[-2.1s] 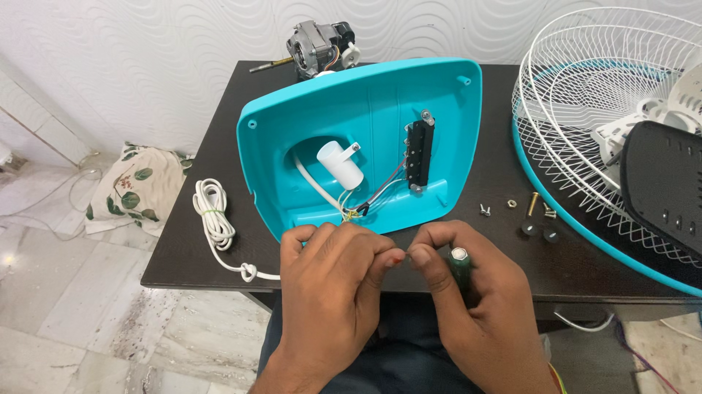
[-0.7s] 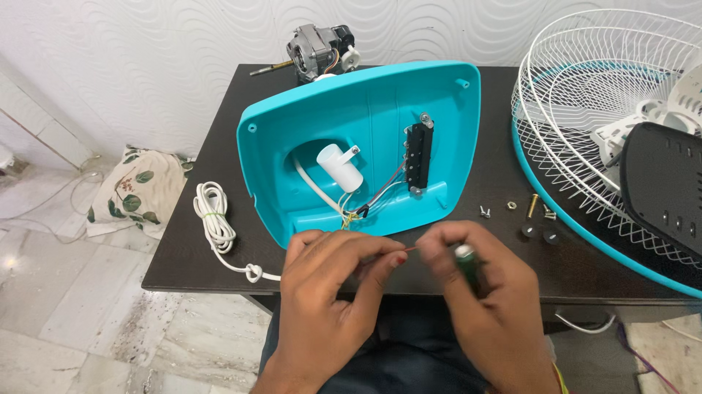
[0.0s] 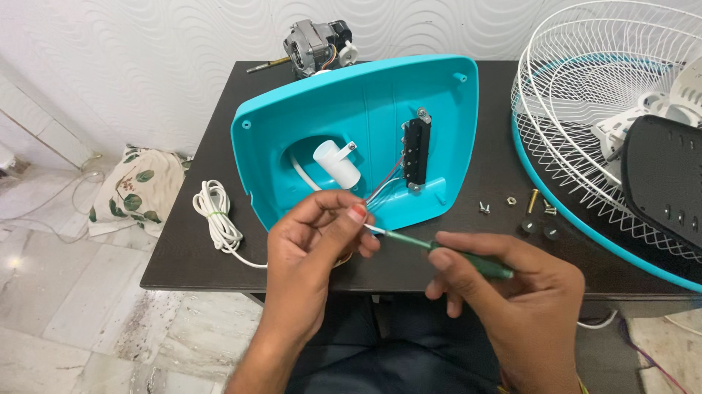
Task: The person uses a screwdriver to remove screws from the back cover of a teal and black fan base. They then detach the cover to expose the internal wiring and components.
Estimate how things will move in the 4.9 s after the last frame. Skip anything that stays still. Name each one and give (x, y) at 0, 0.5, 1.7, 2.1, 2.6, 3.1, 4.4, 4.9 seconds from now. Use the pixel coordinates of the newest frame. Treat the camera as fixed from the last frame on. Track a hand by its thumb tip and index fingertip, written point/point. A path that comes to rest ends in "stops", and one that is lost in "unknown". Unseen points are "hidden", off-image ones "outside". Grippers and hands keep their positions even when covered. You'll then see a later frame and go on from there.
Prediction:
green-handled screwdriver: (444, 252) (427, 256) (428, 204) (447, 191) (450, 176) (444, 165) (440, 162) (437, 160)
bundled white power cord: (218, 220) (217, 221) (226, 218) (231, 215) (238, 216) stops
left hand: (355, 213)/(365, 207) (372, 217)/(380, 208) (395, 168)/(374, 136) (406, 169)/(398, 150) (395, 159)/(395, 138) (393, 154)/(402, 137) (392, 151)/(404, 136) (393, 150)/(404, 142)
right hand: (445, 255)/(443, 237) (416, 263)/(421, 239) (394, 207)/(399, 184) (416, 191)/(413, 173) (424, 167)/(425, 161) (419, 161)/(419, 153) (415, 155)/(414, 155) (414, 155)/(412, 152)

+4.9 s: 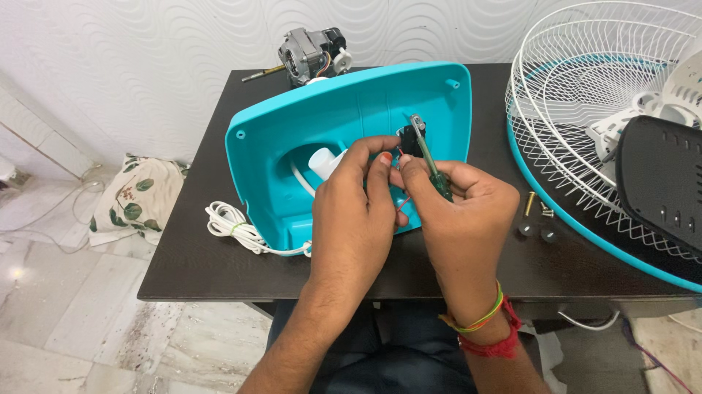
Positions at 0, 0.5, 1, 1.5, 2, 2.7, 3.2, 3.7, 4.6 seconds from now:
green-handled screwdriver: (431, 166) (432, 166) (425, 170) (421, 174) (428, 177) (426, 178) (427, 182) (429, 202) (430, 196)
left hand: (386, 157)/(398, 148) (383, 161)/(394, 153) (385, 173)/(394, 157) (383, 172)/(395, 159) (395, 164)/(394, 158) (389, 158)/(388, 159) (387, 156)/(386, 156) (387, 165)/(384, 166) (389, 167)/(381, 156)
right hand: (408, 161)/(407, 158) (407, 163)/(405, 157) (406, 164)/(402, 157) (402, 167)/(398, 159) (412, 179)/(400, 161) (410, 168)/(404, 156) (412, 172)/(417, 162) (412, 189)/(416, 182) (415, 186)/(421, 178)

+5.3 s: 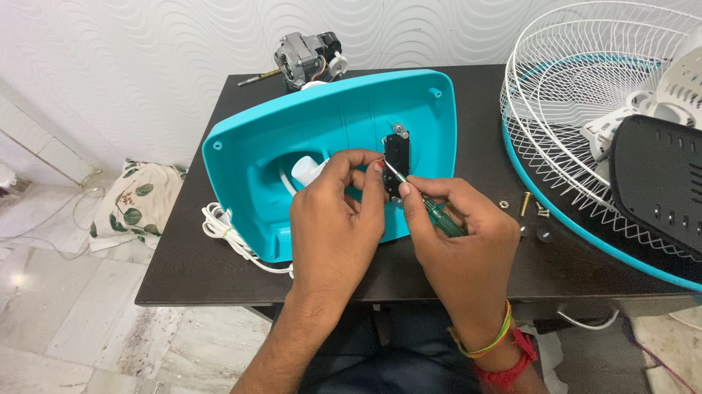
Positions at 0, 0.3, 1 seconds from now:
green-handled screwdriver: (424, 199) (431, 196) (441, 200)
left hand: (378, 168)/(378, 165) (376, 164)/(379, 164) (376, 192)/(360, 171)
right hand: (407, 190)/(411, 182) (411, 186)/(417, 173) (421, 190)/(427, 178)

